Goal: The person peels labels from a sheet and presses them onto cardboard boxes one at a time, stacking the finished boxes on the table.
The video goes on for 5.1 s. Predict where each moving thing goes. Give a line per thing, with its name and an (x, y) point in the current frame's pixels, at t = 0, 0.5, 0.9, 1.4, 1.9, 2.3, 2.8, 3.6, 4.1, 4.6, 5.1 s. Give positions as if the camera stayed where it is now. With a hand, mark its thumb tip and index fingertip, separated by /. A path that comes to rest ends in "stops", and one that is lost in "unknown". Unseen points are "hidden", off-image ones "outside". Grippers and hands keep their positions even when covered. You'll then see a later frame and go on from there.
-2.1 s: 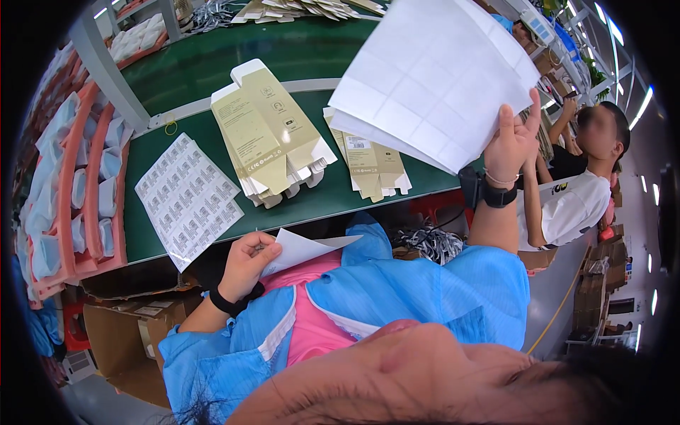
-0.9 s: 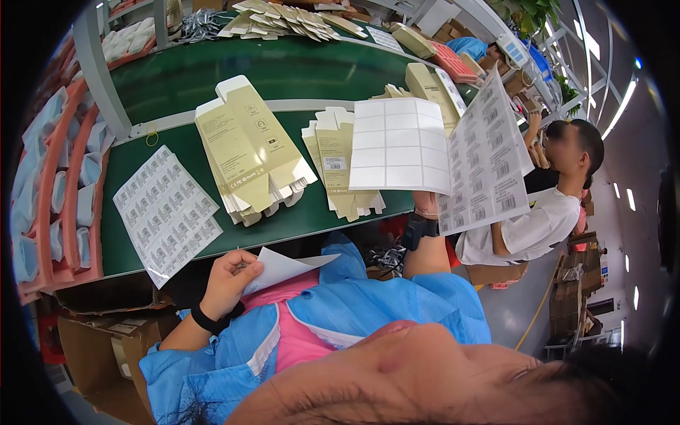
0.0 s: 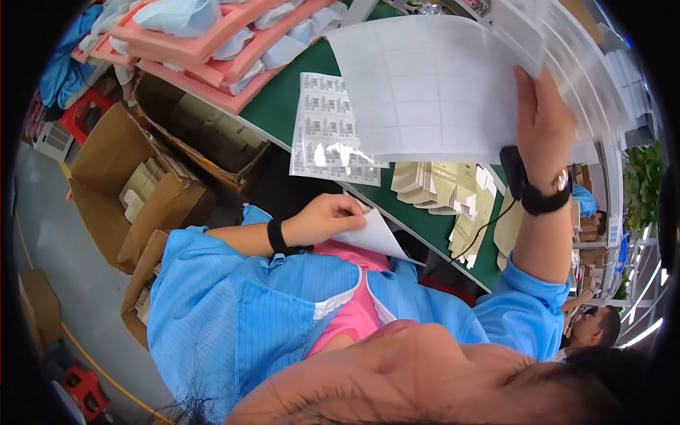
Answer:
bunch of full barcode label sheets: (457, 87) (398, 17) (346, 124) (345, 123) (344, 128) (343, 133) (341, 138) (337, 144) (335, 143) (336, 133) (342, 135)
partly used barcode label sheet: (372, 235) (332, 198) (337, 205) (336, 204) (338, 204) (336, 204) (335, 204) (340, 210) (336, 206) (348, 220) (351, 221)
left hand: (360, 225)/(362, 225) (307, 187)/(309, 187) (315, 191)/(318, 193) (316, 195)/(319, 194) (318, 199)/(321, 198) (317, 201)/(317, 201) (314, 201)/(317, 195) (315, 204)/(319, 186) (315, 203)/(318, 184) (319, 216)/(319, 214) (336, 212)/(338, 210)
right hand: (526, 78)/(530, 68) (421, 66)/(404, 46) (347, 167)/(340, 160) (348, 167)/(345, 162) (351, 172)/(346, 163) (352, 177)/(339, 161) (354, 180)/(341, 163) (357, 183)/(346, 173) (356, 182)/(343, 170) (367, 180)/(348, 160) (402, 233)/(388, 201)

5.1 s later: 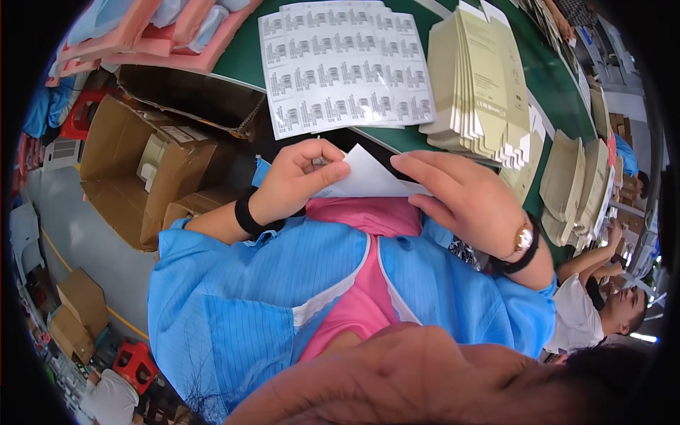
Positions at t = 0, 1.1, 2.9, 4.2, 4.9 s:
partly used barcode label sheet: (363, 178) (422, 176) (419, 193) (431, 183) (406, 164)
white barcode label: hidden (542, 211) (517, 155) (539, 167) hidden
white barcode label: hidden hidden (460, 219) (477, 204) (489, 67)
left hand: (342, 169)/(346, 166) (381, 128)/(380, 129) (377, 144)/(378, 145) (372, 155)/(381, 154) (343, 144)/(358, 144)
right hand: (427, 199)/(405, 160) (546, 213)/(553, 212) (520, 163)/(526, 152) (499, 209)/(497, 195) (512, 68)/(510, 66)

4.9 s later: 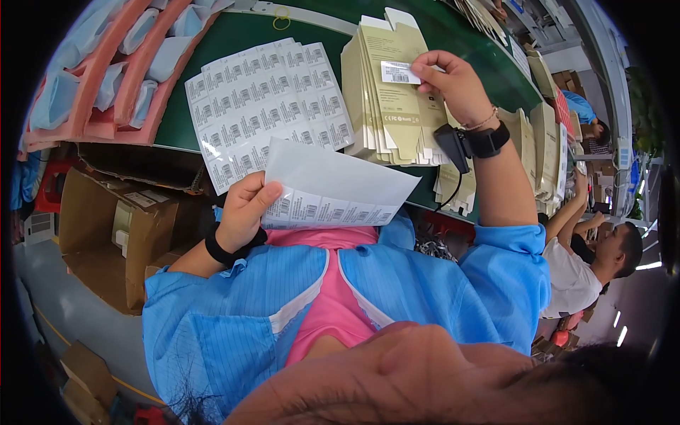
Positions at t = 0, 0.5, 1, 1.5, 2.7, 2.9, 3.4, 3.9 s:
partly used barcode label sheet: (335, 189) (336, 188) (336, 194) hidden (362, 178) (351, 186) (349, 205) (351, 200)
flat beige cardboard box: (404, 87) (398, 87) (486, 96) (458, 149) (475, 157) stops
white barcode label: (399, 72) (388, 82) (423, 118) (445, 145) (458, 150) stops
right hand: (418, 66)/(417, 64) (399, 76)/(400, 75) (497, 95)/(499, 89) (449, 148)/(458, 134) (402, 214)/(419, 174) (399, 210)/(413, 170) (399, 208)/(409, 173) (401, 210)/(418, 165)

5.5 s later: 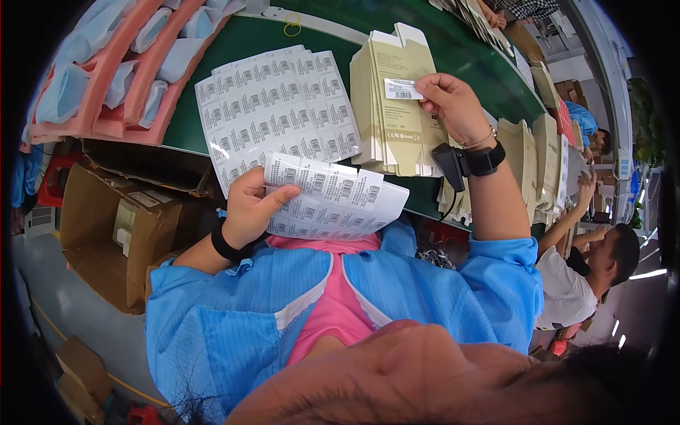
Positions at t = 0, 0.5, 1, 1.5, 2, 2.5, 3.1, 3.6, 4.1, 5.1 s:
partly used barcode label sheet: (333, 199) (338, 202) (346, 209) (360, 213) (356, 207) (341, 205) (336, 202) (340, 207) (348, 210) (358, 214)
flat beige cardboard box: (409, 98) (406, 99) (484, 147) (463, 159) (457, 200) (457, 200) (457, 200) (457, 200) (457, 200) hidden
flat beige cardboard box: hidden hidden (409, 101) (409, 101) (409, 101) (409, 101) (409, 101) (407, 99) (498, 148) (470, 167)
white barcode label: (403, 89) (395, 96) (480, 142) (454, 162) (462, 167) (462, 167) (462, 167) (462, 167) (462, 167) hidden
white barcode label: (368, 190) (371, 193) (377, 199) (389, 205) (396, 208) (412, 86) (400, 94) (397, 92) (495, 142) (456, 164)
white barcode label: hidden hidden hidden hidden hidden (352, 198) (348, 196) (350, 199) (357, 201) (366, 205)
left hand: (294, 192)/(297, 176) (299, 196)/(301, 180) (307, 200)/(309, 182) (322, 204)/(325, 186) (323, 207)/(326, 190) (305, 202)/(306, 187) (302, 202)/(304, 187) (305, 205)/(308, 187) (313, 206)/(316, 191) (323, 210)/(325, 194)
right hand: (420, 87)/(416, 85) (409, 94)/(415, 92) (490, 150)/(494, 144) (466, 170)/(471, 154) (410, 212)/(410, 200) (436, 87)/(432, 85) (416, 91)/(412, 91) (413, 93)/(418, 92) (499, 148)/(502, 145) (472, 171)/(482, 155)

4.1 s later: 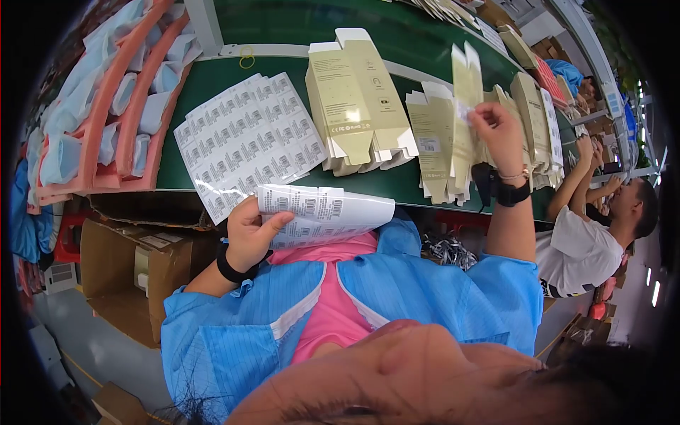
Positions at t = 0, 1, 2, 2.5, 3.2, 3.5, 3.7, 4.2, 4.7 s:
partly used barcode label sheet: (324, 214) (336, 216) (339, 215) (344, 215) (331, 207) (331, 210) (327, 212) (318, 213) (319, 212)
flat beige cardboard box: (466, 117) (445, 144) stops
white barcode label: (463, 112) (433, 145) (433, 144) (433, 144) (433, 144) (433, 144) (433, 144) hidden hidden
white barcode label: (330, 204) (341, 205) (346, 209) (359, 210) (357, 230) (386, 193) (388, 110) (342, 90) (338, 96)
left hand: (289, 217)/(290, 202) (300, 219)/(300, 204) (313, 223)/(311, 208) (310, 219)/(308, 207) (300, 211)/(296, 199) (298, 216)/(297, 204) (295, 218)/(294, 205) (287, 222)/(287, 208) (290, 220)/(289, 207)
right hand: (469, 116)/(472, 113) (449, 148)/(456, 130) (371, 213)/(370, 203) (379, 223)/(376, 215) (385, 241)/(378, 234) (406, 200)/(410, 189) (409, 113)/(413, 102) (355, 81)/(356, 81) (350, 90)/(354, 89)

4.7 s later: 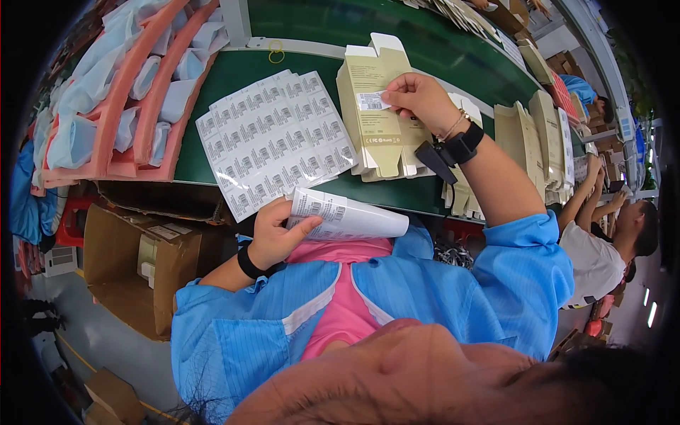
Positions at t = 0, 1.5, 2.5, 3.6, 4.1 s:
partly used barcode label sheet: (346, 216) (371, 223) stops
flat beige cardboard box: (386, 106) (457, 155) stops
white barcode label: (372, 101) (446, 157) stops
left hand: (316, 222)/(316, 208) (340, 227)/(341, 215) stops
right hand: (384, 97)/(388, 96) (451, 166)/(455, 150) (453, 185)/(456, 160) stops

